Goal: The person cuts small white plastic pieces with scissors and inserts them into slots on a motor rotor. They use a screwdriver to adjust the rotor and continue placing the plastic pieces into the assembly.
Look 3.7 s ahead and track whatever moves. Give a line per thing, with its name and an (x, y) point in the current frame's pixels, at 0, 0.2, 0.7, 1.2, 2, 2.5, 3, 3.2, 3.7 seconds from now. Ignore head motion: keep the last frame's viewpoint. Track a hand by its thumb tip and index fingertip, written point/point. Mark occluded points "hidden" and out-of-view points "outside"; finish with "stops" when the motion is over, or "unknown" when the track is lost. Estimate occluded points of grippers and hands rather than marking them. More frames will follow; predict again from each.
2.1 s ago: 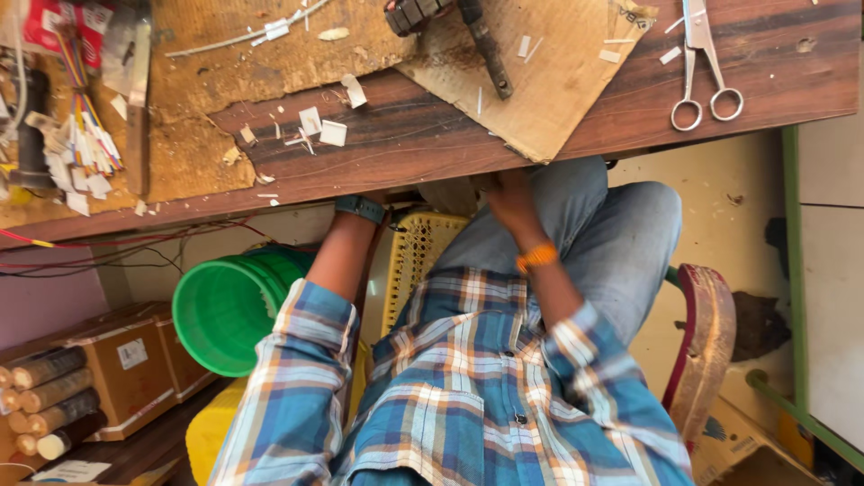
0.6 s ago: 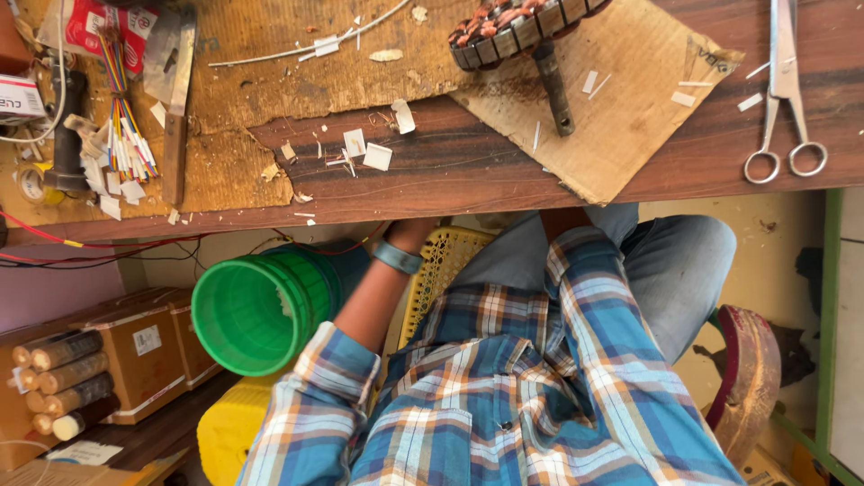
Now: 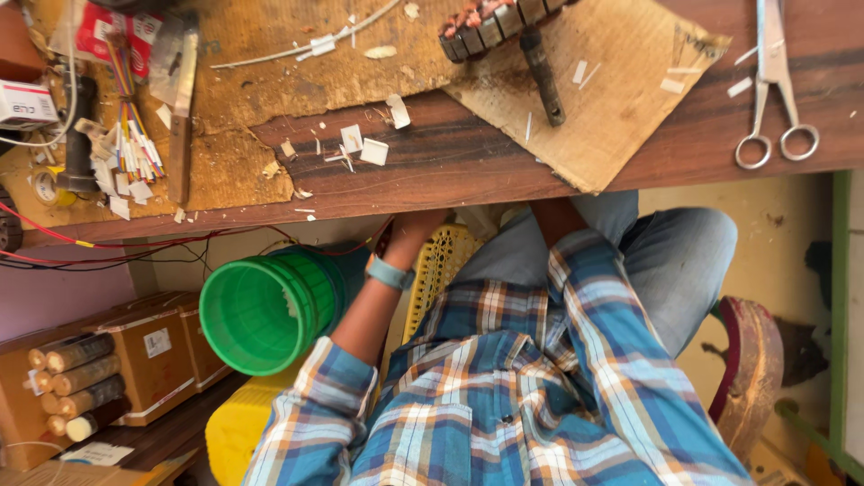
small white plastic piece: (397, 111) (397, 111) (403, 98) hidden hidden hidden (390, 203) (363, 200) (300, 193)
left hand: (458, 181)/(449, 173) (487, 270)/(477, 235) (426, 112)/(411, 62) (192, 70)/(194, 56) (211, 133)/(206, 120) (330, 144)/(312, 126) (399, 208)/(377, 169) (412, 203)/(405, 184) (312, 200)/(292, 181)
right hand: (521, 86)/(508, 83) (522, 80)/(508, 78) (574, 52)/(555, 49) (578, 109)/(558, 108) (399, 60)/(374, 27) (416, 102)/(408, 79) (436, 157)/(437, 141) (459, 178)/(460, 143) (470, 141)/(459, 125)

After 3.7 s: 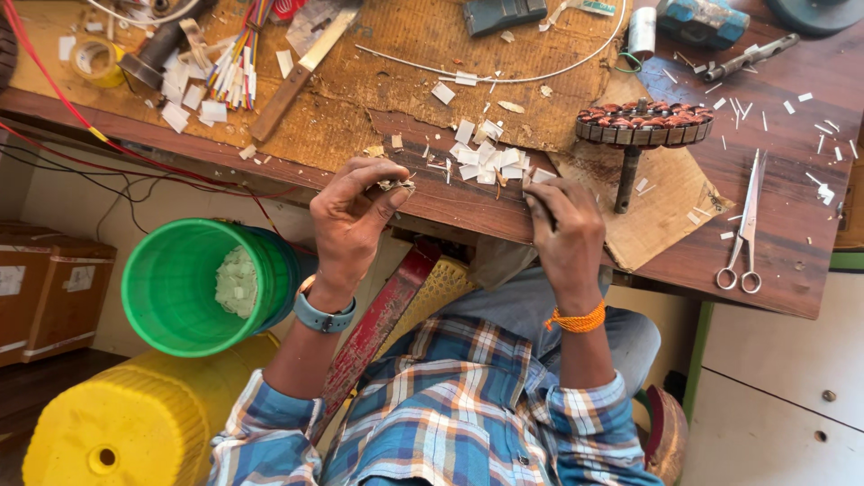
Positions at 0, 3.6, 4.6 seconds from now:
small white plastic piece: (400, 184) hidden (492, 197)
left hand: (405, 194)/(401, 171) (382, 97)/(384, 79) (493, 196)/(493, 190)
right hand: (531, 199)/(530, 184) (746, 360)/(754, 347) (653, 342)/(646, 331)

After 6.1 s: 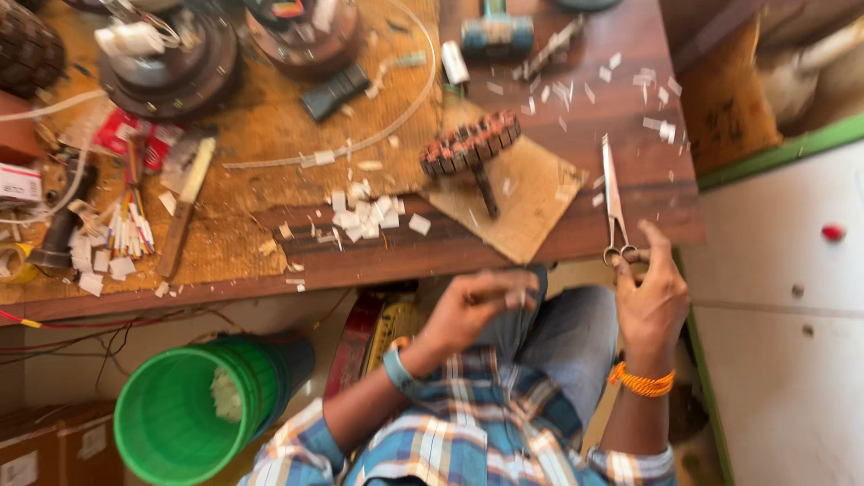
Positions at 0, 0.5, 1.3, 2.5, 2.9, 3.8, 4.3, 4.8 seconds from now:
steel scissors: (614, 205) (562, 294) (520, 308) (616, 305) (618, 307) (533, 297) (509, 313) (508, 314)
small white plastic piece: (524, 297) (515, 251) (514, 272) (514, 312) (513, 298) (510, 265) (496, 272) (496, 272)
left hand: (518, 297)/(530, 288) (507, 252)/(513, 240) (511, 263)/(510, 261) (510, 319)/(522, 263) (532, 320)/(532, 307) (505, 260)/(510, 252) (493, 263)/(493, 259) (494, 262)/(493, 260)
right hand: (616, 258)/(644, 225) (532, 347)/(531, 320) (508, 384)/(489, 335) (525, 316)/(532, 298) (537, 323)/(548, 307) (503, 359)/(496, 314) (507, 391)/(486, 344) (504, 392)/(485, 344)

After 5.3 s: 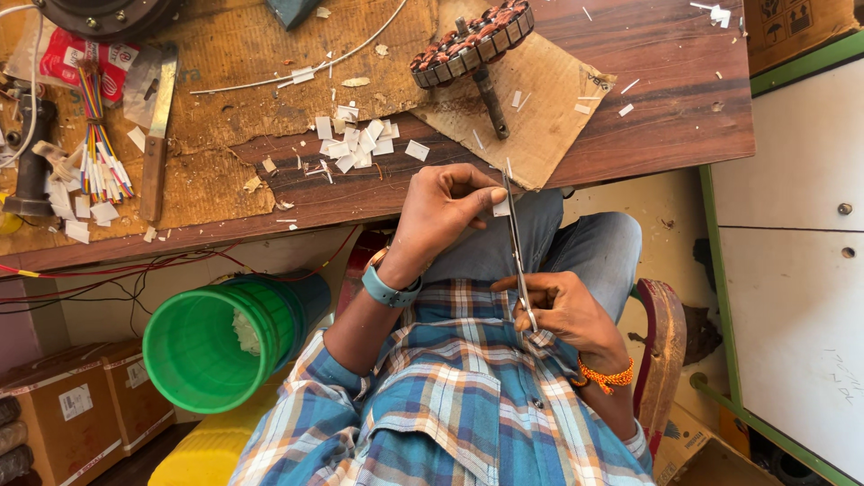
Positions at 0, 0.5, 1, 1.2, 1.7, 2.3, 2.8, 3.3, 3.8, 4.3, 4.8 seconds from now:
steel scissors: (516, 247) (576, 229) (576, 234) (541, 255) (522, 268) (555, 257) (537, 263) (525, 267) (536, 262) (671, 165) (624, 97)
small white plastic piece: (501, 205) (506, 200) (507, 200) (520, 215) (517, 220) (491, 195) (514, 212) (526, 218) (522, 205) (491, 219) (507, 229)
left hand: (500, 192)/(500, 194) (492, 188)/(502, 190) (496, 203)/(511, 189) (507, 212)/(518, 207) (510, 215)/(510, 220) (479, 196)/(493, 180) (504, 209)/(511, 208) (516, 216)/(522, 214) (509, 204)/(517, 201) (480, 216)/(488, 209) (500, 230)/(498, 226)
right hand: (512, 328)/(497, 290) (530, 285)/(525, 265) (520, 297)/(522, 247) (506, 319)/(504, 264) (507, 342)/(499, 301) (539, 311)/(533, 282) (518, 339)/(514, 278) (502, 344)/(497, 284) (510, 328)/(506, 296) (653, 226)/(667, 176) (556, 215)/(546, 186)

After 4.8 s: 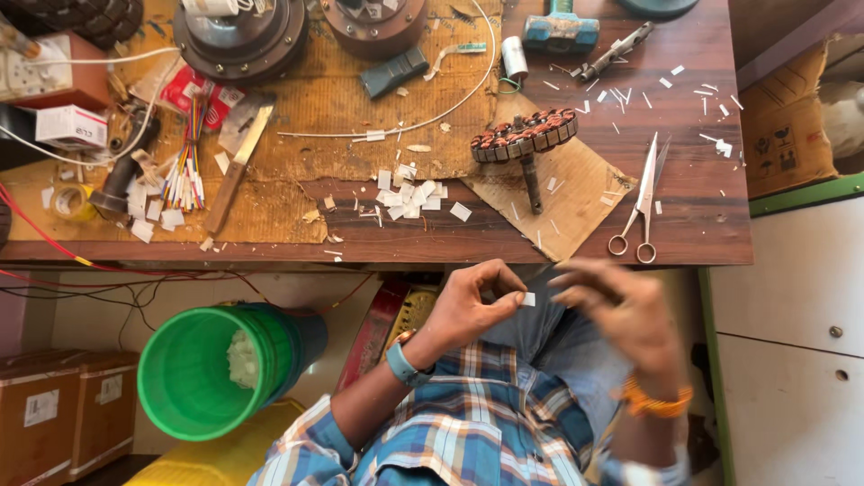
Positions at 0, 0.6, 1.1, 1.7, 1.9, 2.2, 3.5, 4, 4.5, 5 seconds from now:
small white plastic piece: (528, 298) (544, 299) (546, 284) (562, 262) (570, 264) (579, 266) (549, 285) (553, 295) (544, 328) (580, 322)
left hand: (522, 298)/(520, 294) (537, 295)/(542, 290) (538, 283)/(538, 277) (556, 273)/(560, 256) (564, 280)/(568, 265) (575, 282)/(578, 261) (539, 290)/(538, 285) (545, 301)/(544, 294) (538, 340)/(545, 321) (545, 315)/(565, 281)
right hand: (574, 292)/(568, 265) (549, 309)/(556, 299) (550, 290)/(559, 278) (569, 261)/(565, 256) (570, 271)/(576, 261) (588, 269)/(608, 240) (555, 290)/(553, 278) (555, 297)/(563, 285) (555, 324)/(548, 320) (576, 331)/(568, 323)

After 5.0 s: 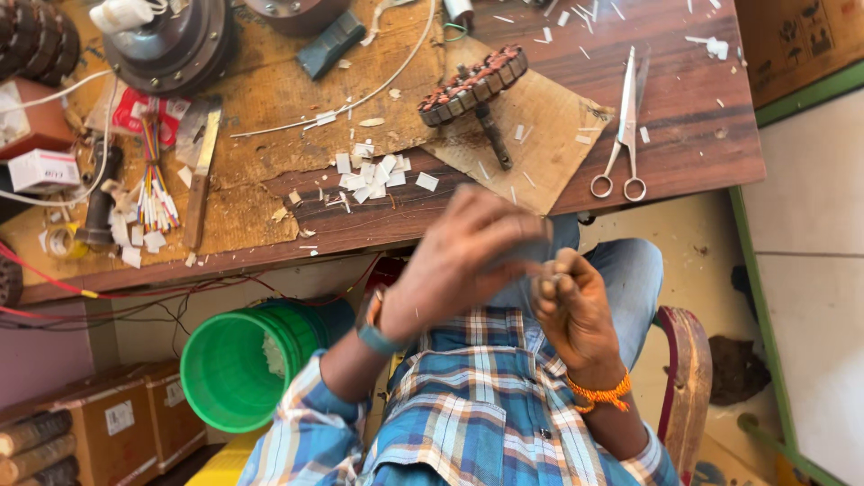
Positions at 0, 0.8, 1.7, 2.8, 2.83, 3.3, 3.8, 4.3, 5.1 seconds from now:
copper-wound motor rotor with shaft: (473, 86) (510, 125) (511, 123) (520, 130) (520, 132) (522, 131) (536, 138) (550, 136) (560, 118)
small white plastic piece: (568, 274) (631, 253) (520, 165) (546, 134) (545, 135) (543, 142) (550, 151) (562, 147) hidden
left hand: (526, 273)/(537, 236) (513, 143)/(538, 62) (515, 145)/(523, 97) (536, 161)/(545, 90) (536, 158)/(545, 85) (531, 150)/(541, 115) (535, 161)/(548, 120) (550, 158)/(554, 126) (554, 141)/(542, 117)
right hand: (569, 282)/(562, 275) (635, 250)/(644, 244) (523, 157)/(536, 157) (553, 136)/(562, 126) (553, 137)/(562, 128) (551, 146)/(560, 137) (558, 160)/(566, 148) (569, 155)/(570, 142) (573, 130)/(573, 124)

